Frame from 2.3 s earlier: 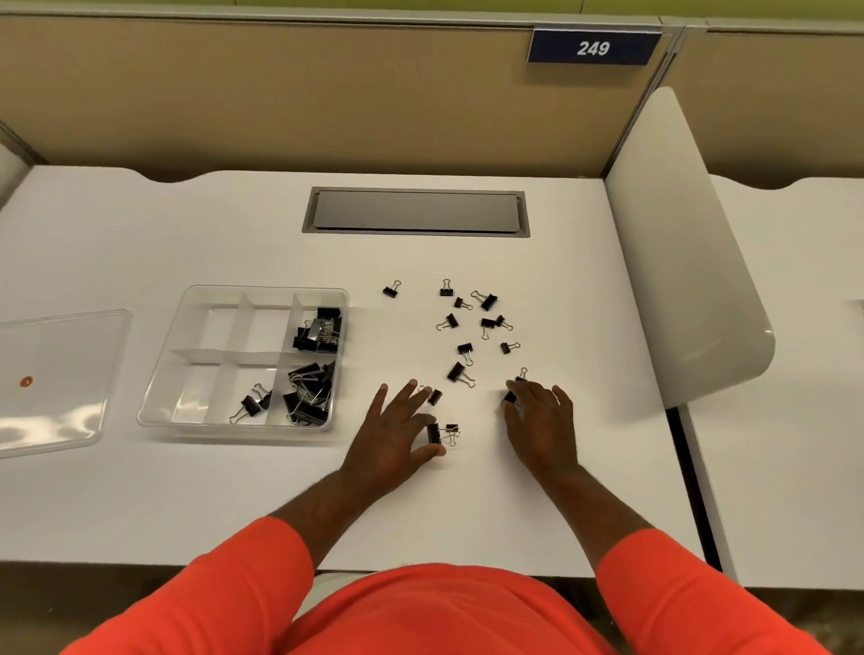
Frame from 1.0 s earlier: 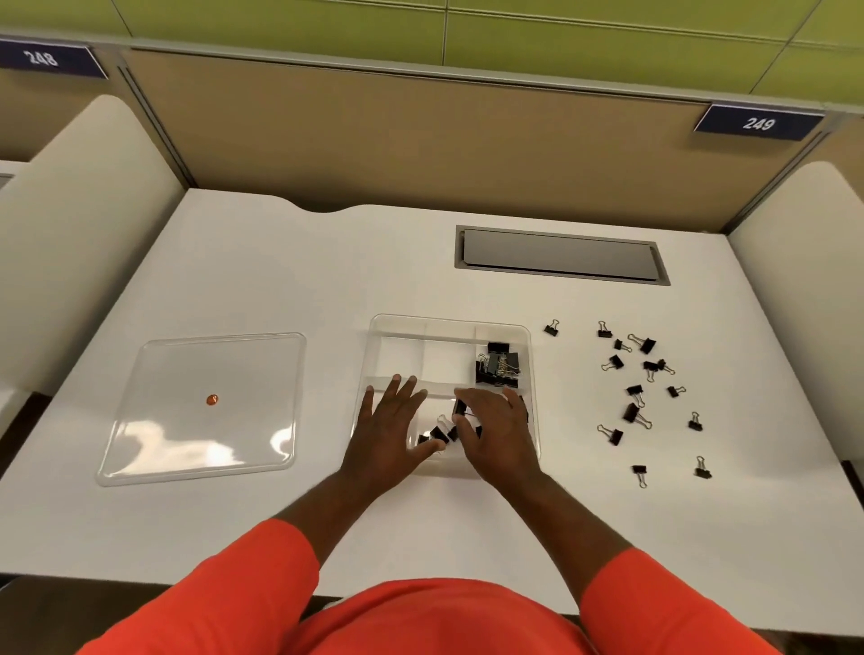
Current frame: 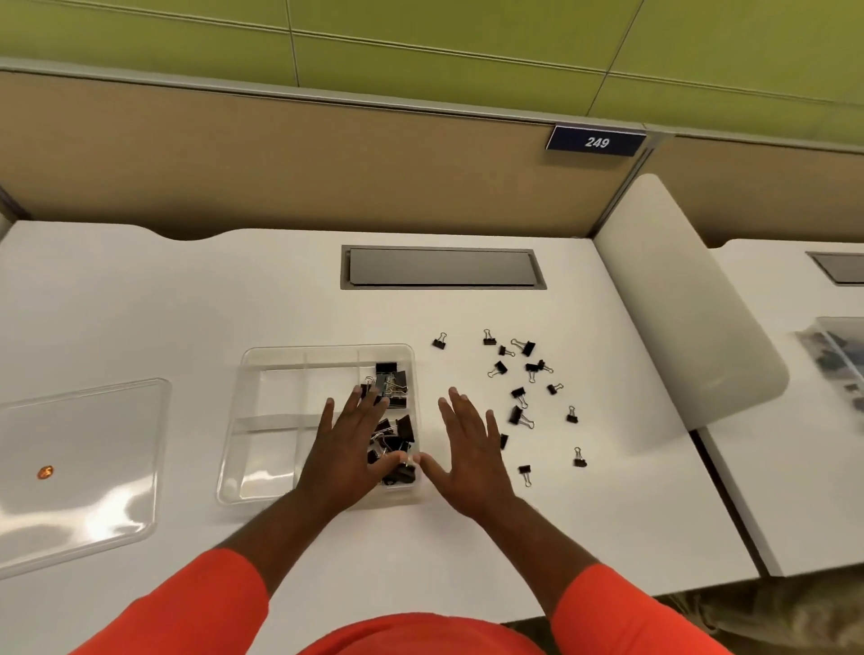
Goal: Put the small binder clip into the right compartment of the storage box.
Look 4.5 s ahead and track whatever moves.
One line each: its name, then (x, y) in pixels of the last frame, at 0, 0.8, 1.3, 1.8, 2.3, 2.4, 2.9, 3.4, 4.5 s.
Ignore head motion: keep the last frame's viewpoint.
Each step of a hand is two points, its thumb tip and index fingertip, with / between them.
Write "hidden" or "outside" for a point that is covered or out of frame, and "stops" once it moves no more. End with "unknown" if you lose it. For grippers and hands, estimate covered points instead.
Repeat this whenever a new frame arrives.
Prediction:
black binder clip: (517, 416) (517, 416) (517, 416) (513, 415) (501, 405) (494, 405) (420, 427) (314, 444) hidden
black binder clip: (527, 348) (527, 348) (527, 348) (525, 349) (520, 353) (513, 362) (470, 403) (383, 423) hidden
left hand: (403, 452)/(384, 398) (504, 427)/(491, 393) (515, 418)/(515, 399) (515, 420)/(513, 404) (503, 411)/(495, 393) (498, 413)/(489, 393) (420, 440)/(409, 414) (326, 484)/(314, 443) (370, 490)/(358, 419)
right hand: (420, 450)/(445, 398) (531, 434)/(546, 400) (535, 383)/(548, 354) (526, 354)/(527, 336) (524, 360)/(522, 342) (517, 369)/(515, 350) (471, 414)/(473, 390) (380, 435)/(383, 407) (376, 481)/(413, 420)

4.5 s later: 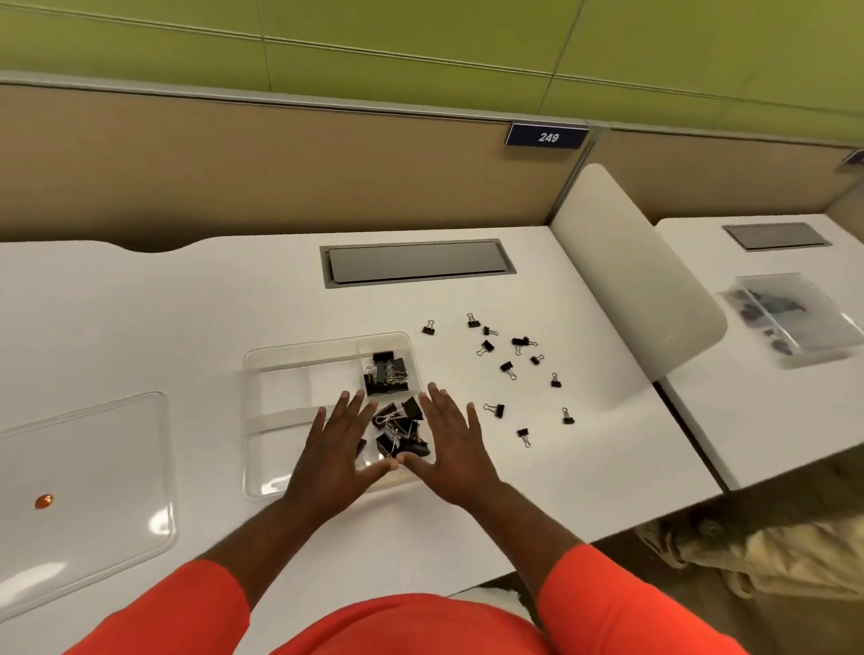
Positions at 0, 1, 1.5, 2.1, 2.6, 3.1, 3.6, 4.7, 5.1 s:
small black binder clip: (506, 367) (506, 367) (508, 373) (494, 380) (491, 383) (447, 381) (348, 381) (329, 394) (329, 394)
small black binder clip: (517, 343) (517, 343) (517, 343) (511, 356) (510, 367) (476, 369) (406, 378) (339, 376) (339, 376)
left hand: (399, 460)/(377, 399) (513, 397)/(495, 365) (493, 377)/(516, 356) (502, 379)/(498, 363) (495, 385)/(496, 371) (453, 385)/(453, 369) (350, 387)/(345, 364) (362, 405)/(328, 361) (419, 404)/(388, 356)
right hand: (402, 452)/(427, 393) (528, 405)/(537, 369) (537, 362)/(528, 340) (530, 360)/(511, 346) (524, 365)/(516, 356) (482, 367)/(483, 361) (404, 375)/(409, 367) (364, 400)/(387, 350) (423, 400)/(445, 353)

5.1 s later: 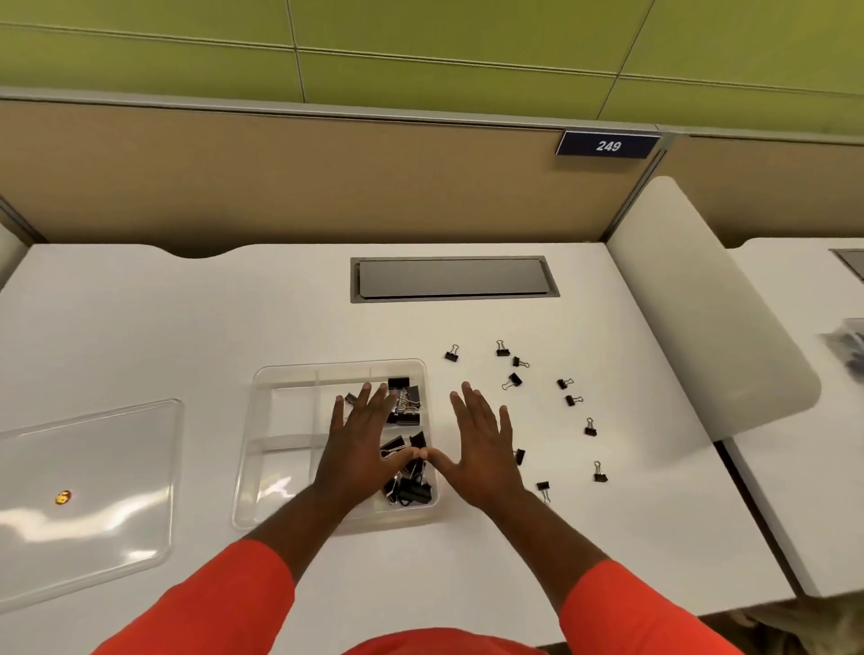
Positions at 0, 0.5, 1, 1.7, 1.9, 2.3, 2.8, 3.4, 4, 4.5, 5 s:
small black binder clip: (520, 456) (520, 456) (520, 456) (513, 444) (510, 440) (492, 443) (396, 427) (324, 421) stops
small black binder clip: (514, 380) (514, 380) (514, 380) (508, 388) (508, 399) (500, 404) (450, 412) (395, 418) (356, 408) stops
left hand: (420, 449)/(393, 391) (487, 444)/(466, 393) (512, 466)/(524, 439) (513, 445)/(522, 431) (510, 444)/(520, 427) (492, 448)/(502, 433) (401, 439)/(403, 416) (331, 422)/(328, 394) (324, 432)/(306, 389) (369, 446)/(350, 392) (452, 424)/(433, 370)
right hand: (423, 446)/(457, 393) (499, 431)/(523, 391) (543, 416)/(545, 386) (524, 399)/(507, 383) (519, 403)/(508, 391) (508, 409)/(502, 393) (453, 422)/(450, 402) (389, 427)/(387, 405) (334, 425)/(359, 371) (391, 439)/(423, 387) (463, 426)/(492, 380)

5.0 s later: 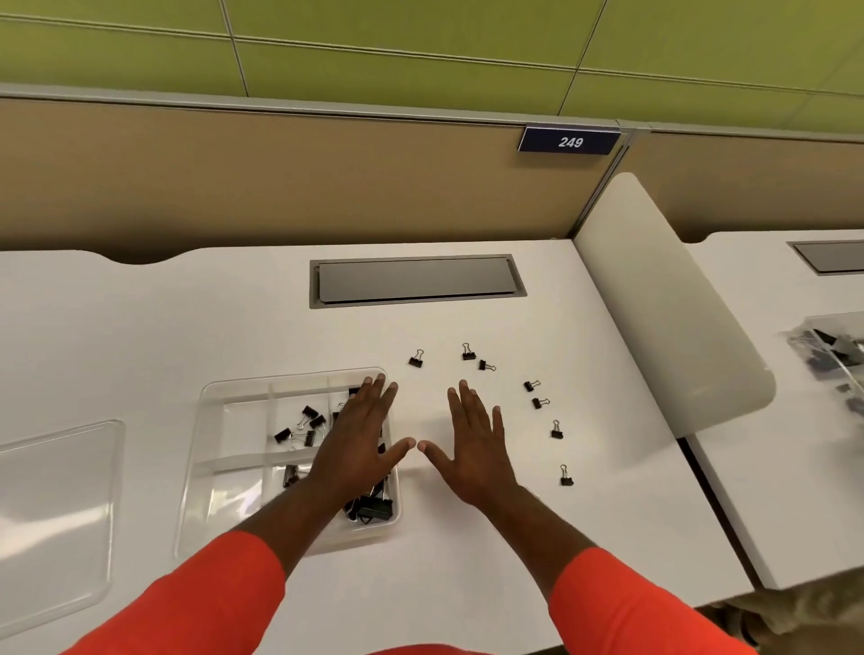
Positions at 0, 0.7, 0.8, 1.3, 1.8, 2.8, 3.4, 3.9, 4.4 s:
small black binder clip: (416, 361) (421, 362) (422, 362) (426, 362) (440, 376) (381, 436) (276, 437) hidden hidden
small black binder clip: (468, 354) (468, 354) (468, 354) (460, 356) (464, 378) (440, 431) (358, 431) (286, 420) hidden
left hand: (411, 439)/(391, 382) (443, 379)/(423, 345) (437, 374)/(419, 344) (422, 366)/(422, 361) (439, 381)/(439, 365) (384, 442)/(386, 418) (294, 440)/(279, 407) (265, 454)/(246, 411) (296, 481)/(273, 423)
right hand: (424, 440)/(454, 389) (469, 375)/(476, 350) (468, 367)/(472, 345) (468, 364)/(461, 361) (473, 386)/(463, 373) (446, 443)/(432, 425) (360, 437)/(346, 422) (274, 430)/(283, 391) (310, 472)/(339, 409)

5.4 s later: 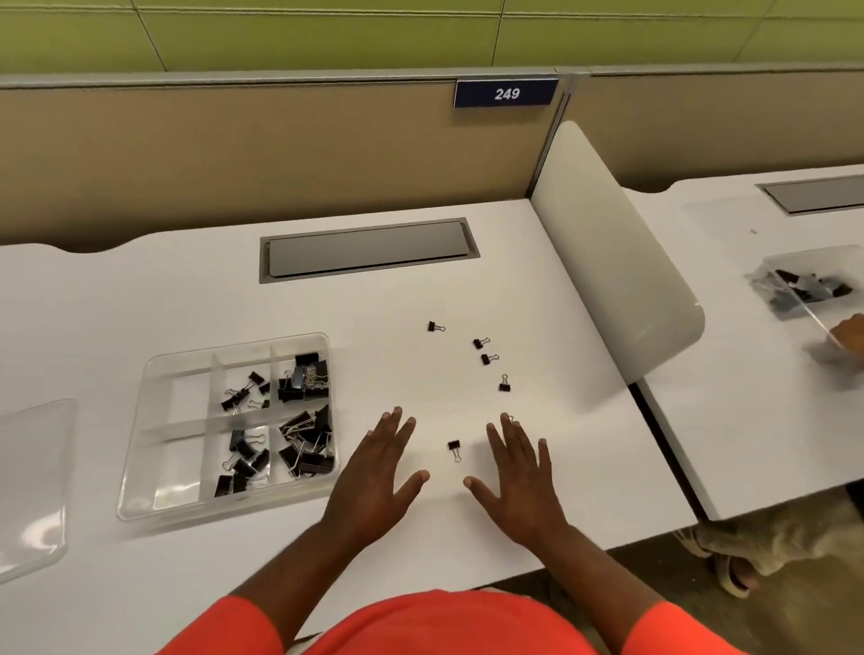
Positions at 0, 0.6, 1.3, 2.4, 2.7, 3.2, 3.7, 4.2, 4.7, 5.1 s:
small black binder clip: (454, 446) (453, 446) (443, 450) (373, 458) (295, 465) (173, 471) (162, 475) stops
small black binder clip: (513, 423) (513, 423) (508, 430) (421, 432) (361, 435) (258, 458) (204, 461) (183, 448) stops
left hand: (423, 472)/(409, 417) (440, 477)/(450, 440) (445, 456)/(443, 441) (375, 467)/(369, 457) (283, 479)/(279, 463) (137, 490)/(139, 473) (120, 505)/(101, 458) (157, 504)/(123, 437) (302, 465)/(267, 397) (410, 433)/(377, 377)
right hand: (471, 476)/(494, 424) (530, 447)/(521, 415) (514, 440)/(504, 426) (434, 442)/(418, 428) (356, 449)/(341, 432) (235, 477)/(224, 457) (161, 489)/(153, 452) (174, 500)/(205, 423) (308, 461)/(342, 393) (420, 431)/(445, 375)

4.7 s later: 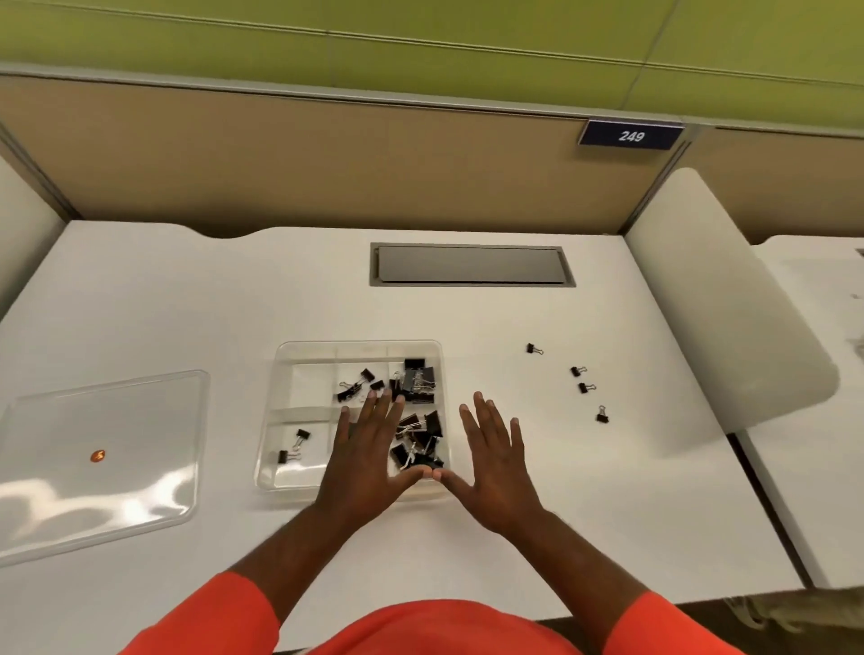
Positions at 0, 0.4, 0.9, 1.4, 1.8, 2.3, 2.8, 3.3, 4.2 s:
small black binder clip: (583, 388) (583, 388) (583, 388) (582, 388) (581, 404) (573, 412) (547, 424) (429, 449) (255, 462)
small black binder clip: (602, 417) (602, 417) (602, 417) (600, 416) (599, 422) (602, 424) (584, 427) (475, 439) (310, 454)
left hand: (436, 469)/(402, 399) (530, 453)/(496, 394) (568, 427)/(559, 381) (574, 405)/(578, 386) (576, 408)/(577, 402) (568, 419)/(570, 416) (544, 428)/(539, 430) (426, 448)/(424, 449) (266, 476)/(254, 451)
right hand: (442, 466)/(471, 405) (539, 452)/(561, 401) (592, 441)/(604, 407) (604, 423)/(597, 411) (602, 433)/(596, 422) (613, 431)/(602, 420) (588, 436)/(577, 421) (479, 447)/(467, 433) (311, 464)/(302, 438)

